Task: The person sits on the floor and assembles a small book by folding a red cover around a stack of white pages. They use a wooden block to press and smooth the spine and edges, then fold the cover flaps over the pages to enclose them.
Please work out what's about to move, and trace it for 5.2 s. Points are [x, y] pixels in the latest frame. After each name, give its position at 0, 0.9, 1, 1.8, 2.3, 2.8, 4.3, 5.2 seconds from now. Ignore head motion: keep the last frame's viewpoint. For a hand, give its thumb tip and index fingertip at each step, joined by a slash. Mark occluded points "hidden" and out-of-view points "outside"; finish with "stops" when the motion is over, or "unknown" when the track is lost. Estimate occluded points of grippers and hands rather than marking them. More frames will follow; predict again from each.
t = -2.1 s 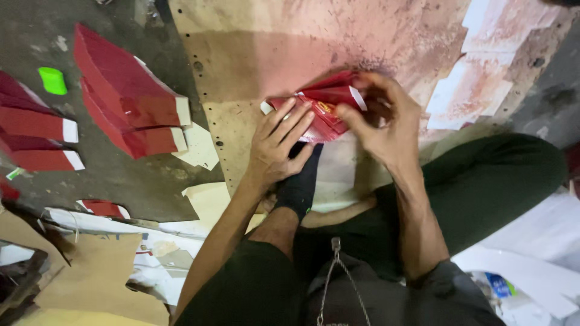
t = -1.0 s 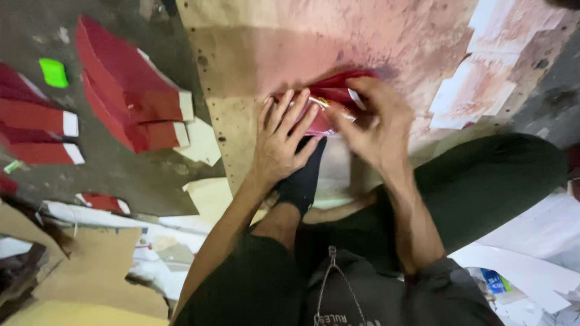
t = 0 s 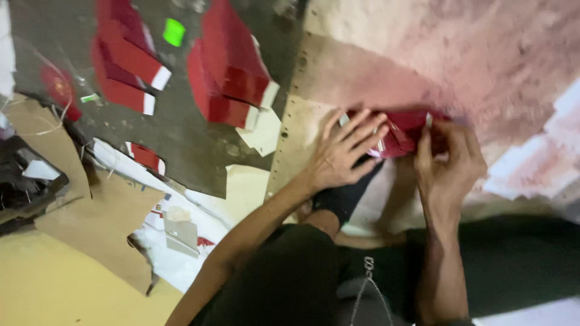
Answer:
stack of red printed paper covers: [403, 132] [384, 112] [385, 116] [388, 114] [386, 117] [386, 122] [390, 118] [391, 112]
left hand: [376, 155]/[384, 121] [363, 142]/[369, 109] [363, 143]/[370, 108] [363, 148]/[372, 114] [363, 152]/[366, 115] [367, 150]/[368, 112] [371, 145]/[368, 104] [366, 144]/[365, 109]
right hand: [413, 124]/[426, 113] [407, 114]/[418, 102] [398, 114]/[414, 99] [382, 122]/[399, 109] [401, 114]/[414, 104] [401, 110]/[412, 99] [390, 114]/[401, 106] [398, 108]/[412, 96]

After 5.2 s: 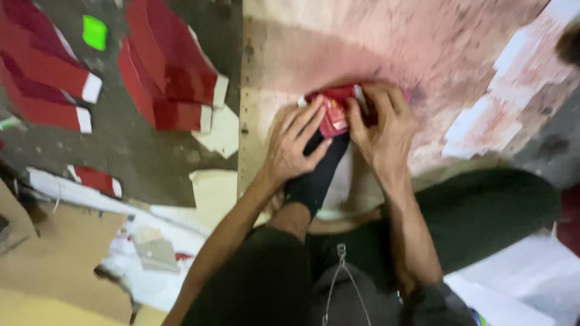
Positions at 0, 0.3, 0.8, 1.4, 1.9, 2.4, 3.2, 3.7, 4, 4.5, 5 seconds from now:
stack of red printed paper covers: [346, 108] [344, 115] [343, 114] [352, 102] [360, 101] [365, 113] [372, 101] [367, 108] [372, 127] [358, 135] [365, 132]
left hand: [328, 141]/[322, 108] [326, 142]/[318, 109] [326, 142]/[319, 110] [324, 143]/[318, 114] [315, 139]/[311, 113] [319, 147]/[314, 124] [355, 155]/[361, 107] [346, 106]/[360, 71] [358, 115]/[360, 97] [349, 133]/[350, 119] [353, 151]/[365, 119]
right hand: [352, 104]/[363, 91] [344, 107]/[353, 91] [346, 105]/[354, 90] [334, 118]/[349, 96] [330, 114]/[341, 93] [339, 119]/[349, 106] [381, 117]/[407, 104] [369, 110]/[399, 94] [384, 118]/[398, 101] [381, 118]/[380, 105] [418, 123]/[446, 99]

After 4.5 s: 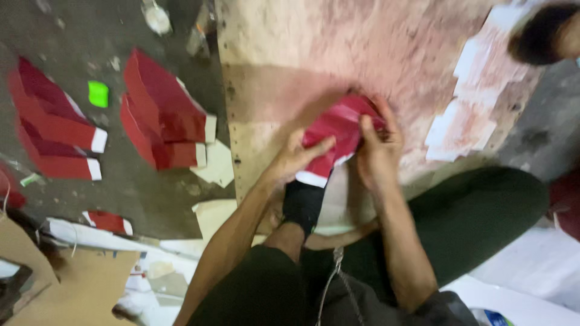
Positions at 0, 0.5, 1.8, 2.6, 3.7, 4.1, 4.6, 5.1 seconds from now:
stack of red printed paper covers: [339, 134] [344, 130] [337, 112] [349, 141] [325, 115] [345, 85] [322, 94] [332, 105]
left hand: [331, 133]/[331, 119] [336, 149]/[343, 118] [322, 124]/[325, 109] [340, 149]/[338, 129] [331, 126]/[337, 114] [319, 112]/[336, 65] [338, 120]/[292, 68] [321, 109]/[321, 92]
right hand: [358, 115]/[355, 102] [392, 114]/[416, 87] [331, 143]/[367, 105] [391, 107]/[359, 105] [350, 103]/[371, 77] [296, 165]/[332, 107] [404, 118]/[385, 51] [334, 157]/[402, 117]

